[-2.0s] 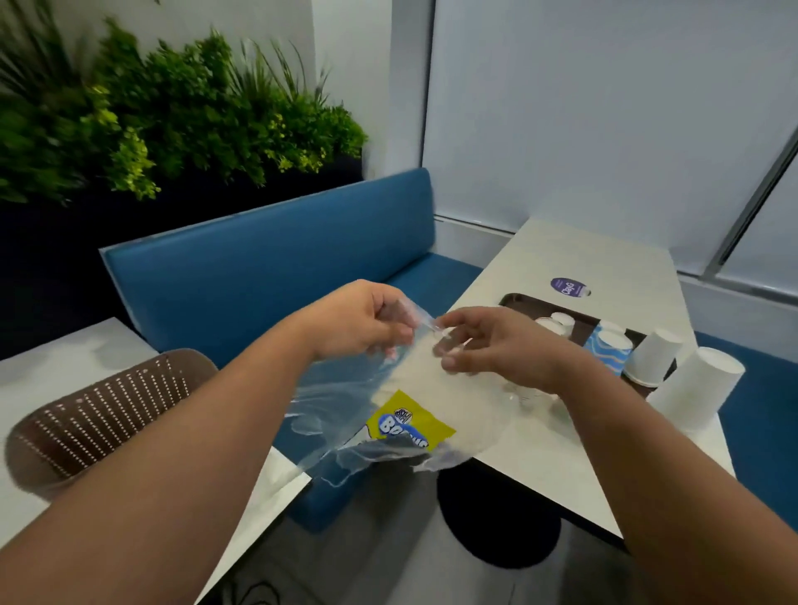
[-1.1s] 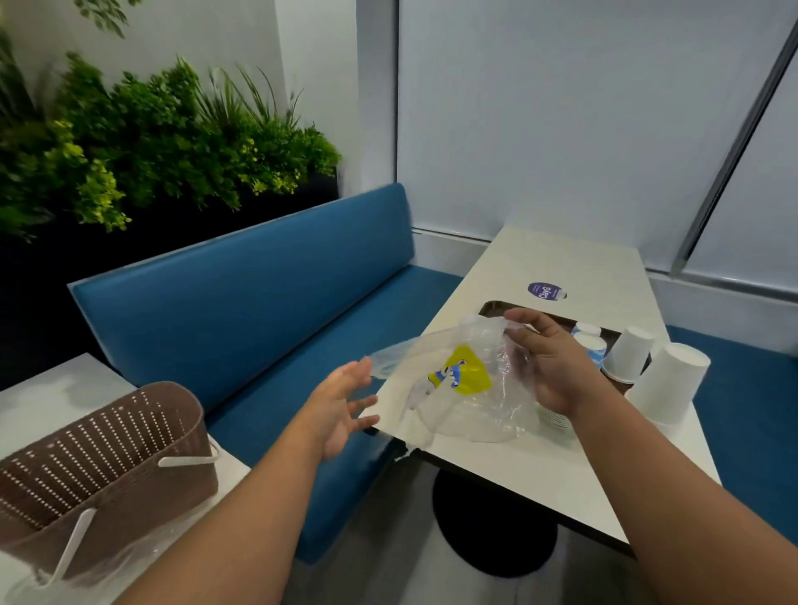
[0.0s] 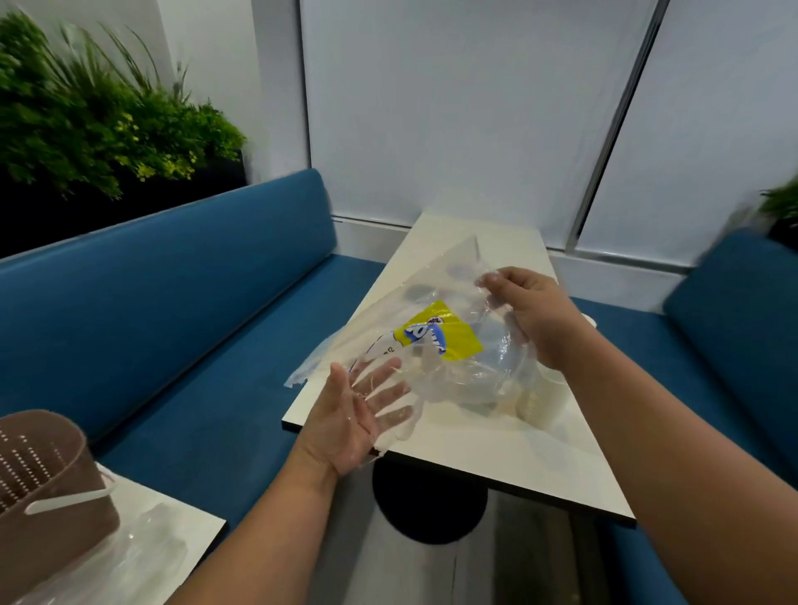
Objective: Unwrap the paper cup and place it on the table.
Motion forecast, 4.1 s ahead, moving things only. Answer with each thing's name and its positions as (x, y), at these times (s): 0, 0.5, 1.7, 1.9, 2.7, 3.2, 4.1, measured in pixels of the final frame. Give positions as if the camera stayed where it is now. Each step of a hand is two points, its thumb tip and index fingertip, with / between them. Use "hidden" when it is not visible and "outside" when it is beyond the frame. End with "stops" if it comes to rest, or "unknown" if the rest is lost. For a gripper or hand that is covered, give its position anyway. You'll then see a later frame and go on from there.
clear plastic bag with yellow label: (430, 337) (378, 421) (339, 486) (348, 470) outside outside outside
left hand: (352, 359)/(390, 355) (330, 423)/(328, 391) (344, 456)/(341, 410) (360, 469)/(343, 462) outside outside outside
right hand: (486, 276)/(477, 290) (452, 365)/(441, 354) (411, 394)/(407, 392) (399, 393)/(379, 364) (216, 517)/(223, 506) (126, 529)/(146, 496) outside/(85, 560)

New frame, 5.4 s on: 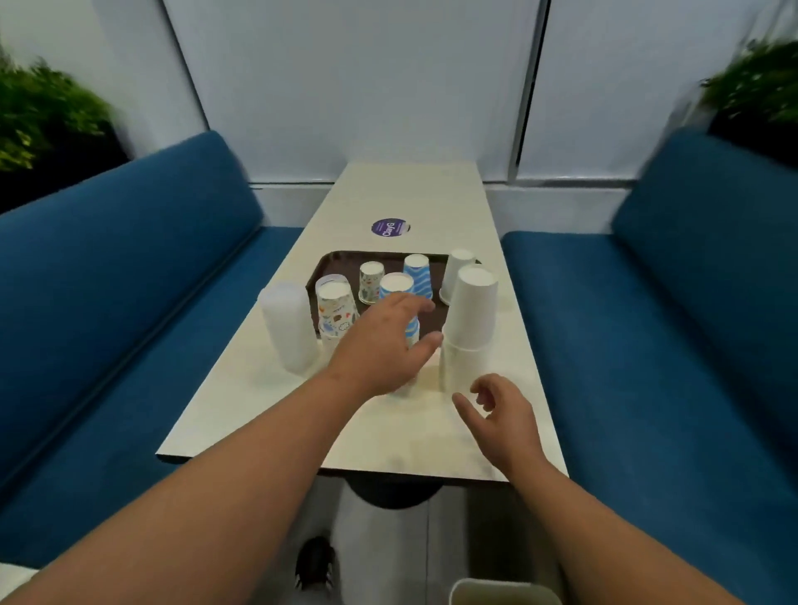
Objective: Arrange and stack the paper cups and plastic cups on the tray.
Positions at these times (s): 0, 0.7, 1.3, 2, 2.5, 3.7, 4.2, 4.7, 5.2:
tall stack of white paper cups: (469, 331) (494, 329) (489, 323) (490, 317) (489, 326) (479, 303) (488, 295) (489, 289) (489, 303)
white paper cup: (471, 307) (502, 300) (494, 223) (462, 265) (462, 251) (462, 251) (462, 251) hidden hidden
white paper cup: hidden hidden (492, 310) (494, 304) (497, 282) (478, 229) (474, 178) (469, 242) (478, 189)
white paper cup: hidden hidden hidden hidden hidden hidden (490, 283) (491, 276) (497, 235)
left hand: (439, 331)/(431, 300) (529, 287)/(521, 264) (500, 185)/(494, 182) (472, 250)/(462, 248) (520, 291)/(528, 268) (507, 260)/(522, 232) (474, 184)/(469, 172) (472, 250)/(471, 243) (498, 277)/(512, 264)
right hand: (455, 398)/(469, 393) (461, 364)/(494, 335) (458, 364)/(491, 337) (457, 362)/(495, 337) (459, 360)/(492, 339) (445, 336)/(483, 318) (461, 344)/(491, 310) (462, 339)/(491, 304) (462, 341)/(489, 310)

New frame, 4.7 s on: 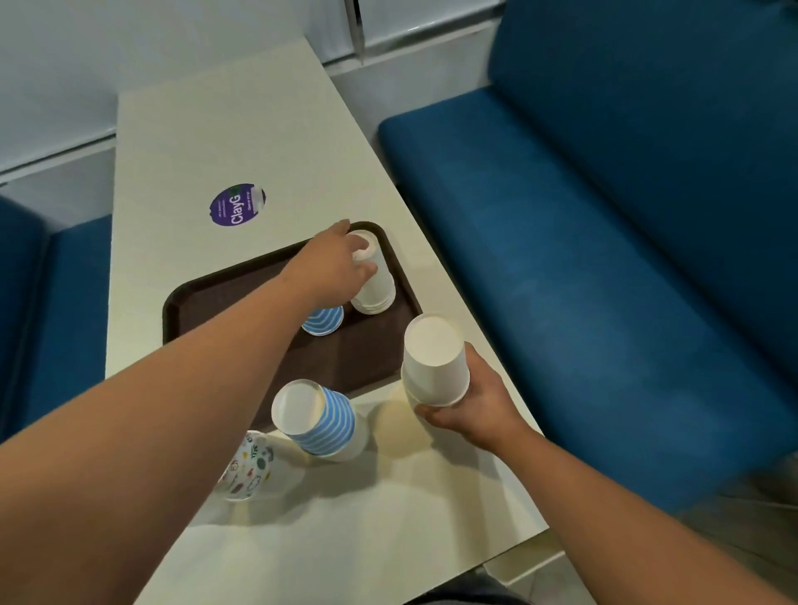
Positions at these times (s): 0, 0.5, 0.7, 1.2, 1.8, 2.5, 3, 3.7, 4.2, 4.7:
white paper cup: (435, 357) (447, 375) (447, 373) (355, 220) (379, 271) (376, 278) (376, 278) hidden hidden hidden
white paper cup: hidden hidden hidden (434, 357) (433, 352) (438, 354) (352, 215) (367, 263) (367, 263) hidden
white paper cup: hidden hidden hidden hidden hidden hidden (433, 362) (438, 367) (448, 380) (380, 251)
left hand: (374, 260)/(365, 239) (448, 361)/(456, 320) (448, 356)/(451, 325) (347, 189)/(337, 177) (396, 265)/(392, 259) (443, 352)/(439, 330) (342, 192)/(328, 182) (447, 382)/(443, 310) (441, 367)/(442, 336) (347, 211)/(342, 192)

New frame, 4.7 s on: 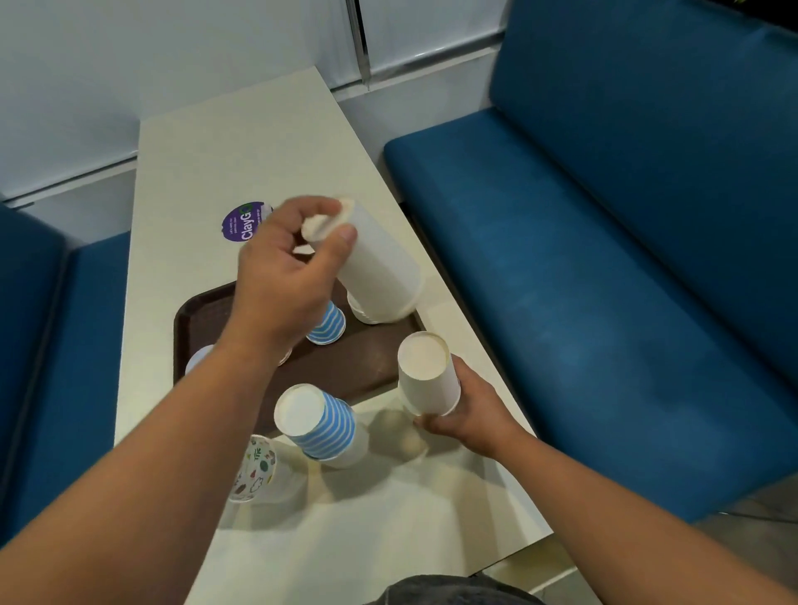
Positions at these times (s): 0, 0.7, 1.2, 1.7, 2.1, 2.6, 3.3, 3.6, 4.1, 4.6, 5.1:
tall stack of white paper cups: (428, 377) (428, 379) (426, 378) (428, 376) (425, 365) (423, 365) (421, 364) (421, 363) (421, 358) (407, 338) (424, 362)
white paper cup: (428, 372) (426, 369) (420, 361) (404, 332) (335, 208) (364, 263) (359, 254) stops
white paper cup: hidden hidden hidden hidden (420, 350) (417, 345) (411, 340) (413, 339) (412, 335) (398, 304) (358, 230)
left hand: (344, 226)/(339, 209) (382, 250)/(372, 228) (419, 345)/(421, 301) (404, 299)/(401, 264) (333, 174)/(317, 158) (375, 243)/(361, 229) (413, 333)/(404, 300) (405, 330)/(395, 301) (407, 322)/(392, 299) (403, 259)/(364, 249) (370, 200)/(331, 171)
right hand: (416, 423)/(431, 358) (416, 425)/(428, 357) (405, 421)/(425, 357) (410, 412)/(427, 353) (409, 410)/(429, 352) (411, 413)/(428, 351) (404, 405)/(423, 348) (407, 406)/(423, 351) (405, 400)/(424, 348) (388, 379)/(413, 330) (409, 404)/(434, 351)

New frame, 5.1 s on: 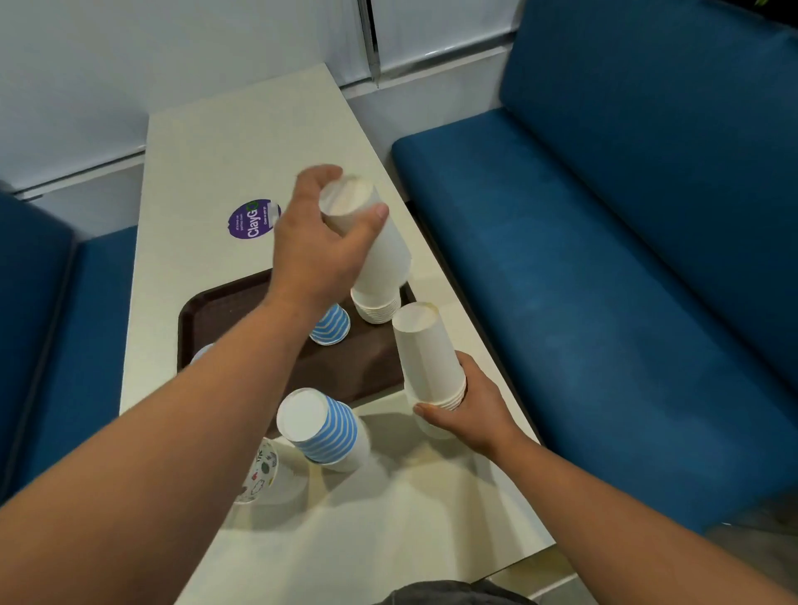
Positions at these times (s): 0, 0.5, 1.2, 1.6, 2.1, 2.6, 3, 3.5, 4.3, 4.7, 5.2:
tall stack of white paper cups: (429, 367) (433, 371) (440, 391) (440, 393) (435, 384) (437, 380) (440, 385) (439, 390) (437, 377) (437, 380) (439, 388)
white paper cup: (368, 237) (373, 266) (369, 271) (369, 271) (369, 271) hidden hidden hidden hidden hidden hidden
white paper cup: (428, 352) (432, 356) (438, 374) (432, 361) (365, 223) (373, 264) (367, 261) (367, 261) hidden hidden hidden
white paper cup: hidden hidden hidden hidden (433, 372) (434, 365) (436, 366) (431, 345) (371, 257) stops
white paper cup: hidden hidden hidden hidden hidden hidden hidden hidden (434, 360) (433, 359) (430, 343)
left hand: (379, 204)/(340, 173) (384, 247)/(366, 240) (446, 358)/(437, 309) (451, 354)/(421, 300) (365, 210)/(348, 178) (377, 259)/(365, 234) (449, 353)/(446, 309) (439, 320)/(418, 298) (389, 242)/(361, 231) (441, 345)/(432, 306) (432, 315)/(424, 295)
right hand: (413, 409)/(439, 356) (418, 420)/(437, 366) (425, 430)/(436, 372) (424, 428)/(435, 374) (425, 440)/(437, 376) (422, 430)/(436, 370) (423, 432)/(436, 370) (422, 423)/(437, 372) stops

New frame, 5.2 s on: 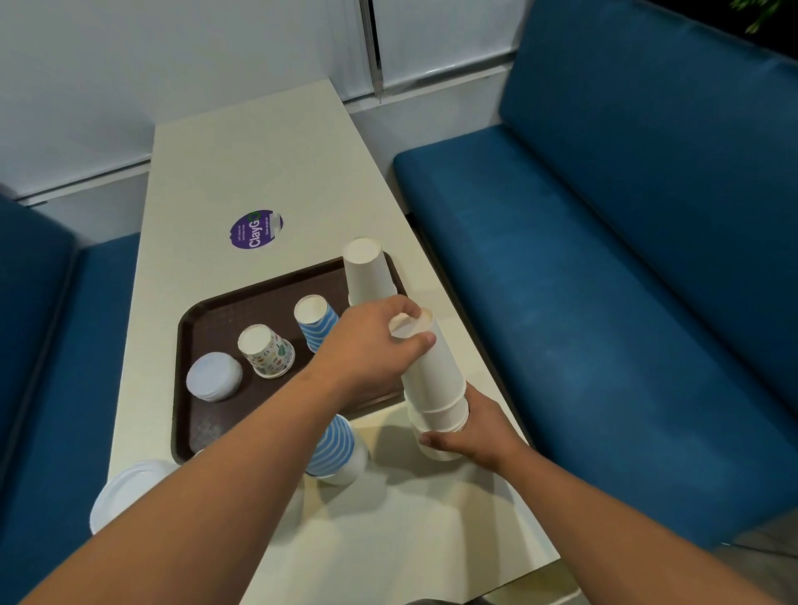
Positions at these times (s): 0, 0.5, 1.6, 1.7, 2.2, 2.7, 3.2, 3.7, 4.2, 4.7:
tall stack of white paper cups: (436, 402) (432, 391) (434, 396) (434, 396) (431, 393) (430, 390) (412, 337) (429, 344) (449, 335) (446, 342)
white paper cup: (428, 359) (360, 217) (367, 277) (367, 277) (367, 277) hidden hidden hidden hidden hidden
white paper cup: hidden (432, 378) (431, 381) (431, 381) (363, 216) (371, 268) (355, 245) (355, 245) (355, 245) hidden
white paper cup: hidden hidden hidden hidden (429, 381) (429, 379) (403, 316) (400, 281) (362, 219) (360, 251)
left hand: (431, 330)/(422, 309) (364, 193)/(347, 177) (433, 353)/(427, 335) (430, 350)/(425, 334) (358, 176)/(352, 159) (376, 252)/(362, 231) (414, 295)/(391, 245) (406, 239)/(378, 210) (378, 202)/(349, 168) (439, 263)/(398, 230)
right hand: (418, 439)/(434, 386) (418, 440)/(434, 387) (418, 440)/(435, 390) (418, 440)/(435, 389) (418, 439)/(436, 389) (418, 436)/(438, 387) (403, 400)/(418, 343) (412, 387)/(436, 337) (431, 384)/(463, 341) (427, 397)/(448, 348)

